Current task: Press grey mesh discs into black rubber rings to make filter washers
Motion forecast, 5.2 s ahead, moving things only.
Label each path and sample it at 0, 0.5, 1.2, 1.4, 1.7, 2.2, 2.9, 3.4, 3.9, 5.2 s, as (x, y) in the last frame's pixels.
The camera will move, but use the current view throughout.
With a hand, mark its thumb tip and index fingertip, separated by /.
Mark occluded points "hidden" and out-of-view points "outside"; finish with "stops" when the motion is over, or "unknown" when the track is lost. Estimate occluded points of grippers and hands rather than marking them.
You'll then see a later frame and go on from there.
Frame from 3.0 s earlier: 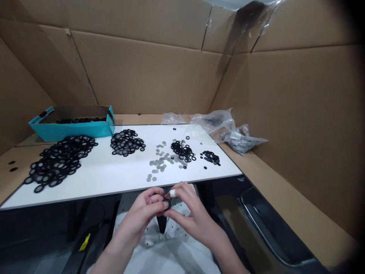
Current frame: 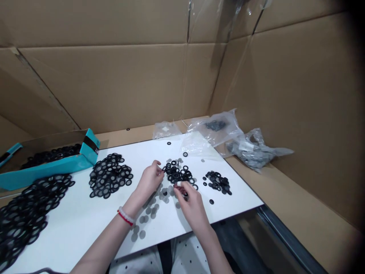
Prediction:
black rubber ring: (164, 170) (164, 186) (156, 208) (155, 210) (153, 208) (149, 234) outside outside outside outside
grey mesh disc: (175, 186) (167, 186) (157, 209) (155, 211) (153, 210) hidden hidden hidden hidden hidden
left hand: (162, 172)/(164, 166) (162, 183)/(159, 177) (157, 208)/(154, 199) (155, 207)/(152, 198) (152, 206)/(152, 201) (152, 235)/(146, 222) outside outside outside outside
right hand: (177, 188)/(175, 192) (169, 185)/(167, 184) (160, 202)/(162, 210) (161, 207)/(163, 216) (158, 211)/(159, 218) (154, 229)/(157, 241) outside outside outside outside

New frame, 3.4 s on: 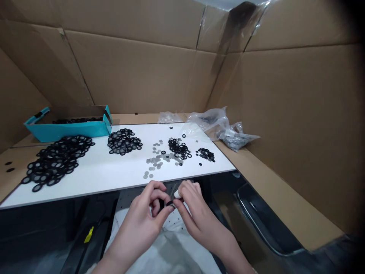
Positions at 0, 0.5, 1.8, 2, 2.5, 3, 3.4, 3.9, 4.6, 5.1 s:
black rubber ring: (170, 205) (168, 201) (166, 195) (167, 193) (167, 198) (159, 179) hidden hidden hidden hidden
left hand: (173, 203)/(168, 193) (170, 202)/(164, 200) (167, 193)/(160, 184) (169, 194)/(163, 185) (169, 194)/(165, 187) (160, 175)/(158, 172) (133, 138)/(133, 138) (161, 147)/(163, 148) (167, 143)/(167, 143) (166, 145)/(162, 145)
right hand: (177, 200)/(177, 208) (174, 198)/(175, 208) (171, 198)/(176, 210) (173, 192)/(178, 203) (167, 203)/(170, 198) (157, 185)/(163, 175) (170, 154)/(169, 153) (172, 152)/(174, 155) (169, 144)/(170, 146) (169, 144)/(169, 150)

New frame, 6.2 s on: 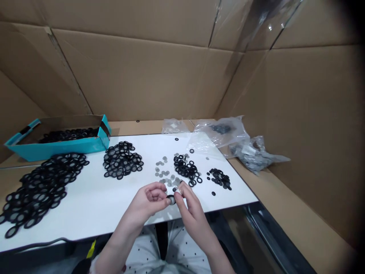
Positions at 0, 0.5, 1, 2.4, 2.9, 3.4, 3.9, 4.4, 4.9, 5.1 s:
black rubber ring: (171, 199) (173, 269) outside (177, 271) outside outside outside outside outside outside
grey mesh disc: (172, 201) outside outside hidden hidden hidden hidden hidden hidden hidden
left hand: (173, 201)/(166, 192) outside/(168, 256) outside/(168, 264) outside/(170, 261) outside outside/(172, 273) outside/(175, 270) outside/(179, 273) outside/(177, 266) outside/(175, 263)
right hand: (177, 193)/(178, 203) (180, 265)/outside outside outside outside outside outside outside outside outside

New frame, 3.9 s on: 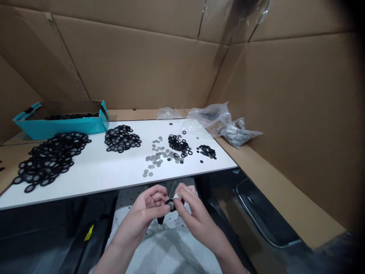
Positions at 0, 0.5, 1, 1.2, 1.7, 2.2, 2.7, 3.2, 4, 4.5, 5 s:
black rubber ring: (170, 205) (171, 203) (173, 202) (171, 200) (170, 200) (169, 197) (168, 200) (173, 196) (169, 199) (169, 198) (169, 205)
left hand: (173, 206)/(168, 194) (177, 203)/(171, 195) (174, 200)/(169, 192) (173, 198)/(168, 191) (173, 199)/(166, 191) (171, 196)/(167, 191) (169, 196)/(164, 189) (169, 198)/(171, 200) (171, 198)/(169, 203) (170, 197)/(168, 203) (173, 203)/(173, 208)
right hand: (175, 199)/(181, 211) (176, 198)/(180, 212) (177, 197)/(182, 208) (174, 198)/(179, 208) (176, 197)/(179, 212) (174, 191)/(176, 205) (173, 194)/(177, 206) (177, 193)/(178, 202) (177, 202)/(176, 209) (177, 197)/(176, 208) (175, 196)/(177, 208)

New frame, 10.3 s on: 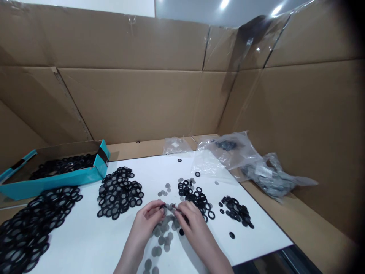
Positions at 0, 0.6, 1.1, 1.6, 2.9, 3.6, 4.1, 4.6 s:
black rubber ring: (163, 207) (171, 223) (171, 223) (174, 228) (170, 229) (171, 236) (173, 237) hidden
grey mesh disc: (170, 207) (170, 215) (171, 223) hidden hidden hidden hidden hidden
left hand: (167, 207)/(165, 204) (174, 225)/(169, 212) (173, 219)/(166, 209) (178, 226)/(171, 222) (175, 226)/(166, 224) (172, 231)/(168, 224) (175, 232)/(170, 229) (125, 192)/(126, 183)
right hand: (177, 211)/(177, 220) (173, 215)/(180, 227) (177, 221)/(178, 229) (179, 222)/(182, 232) (176, 230)/(175, 236) (177, 237)/(174, 229) (173, 243)/(175, 228) (171, 224)/(166, 221)

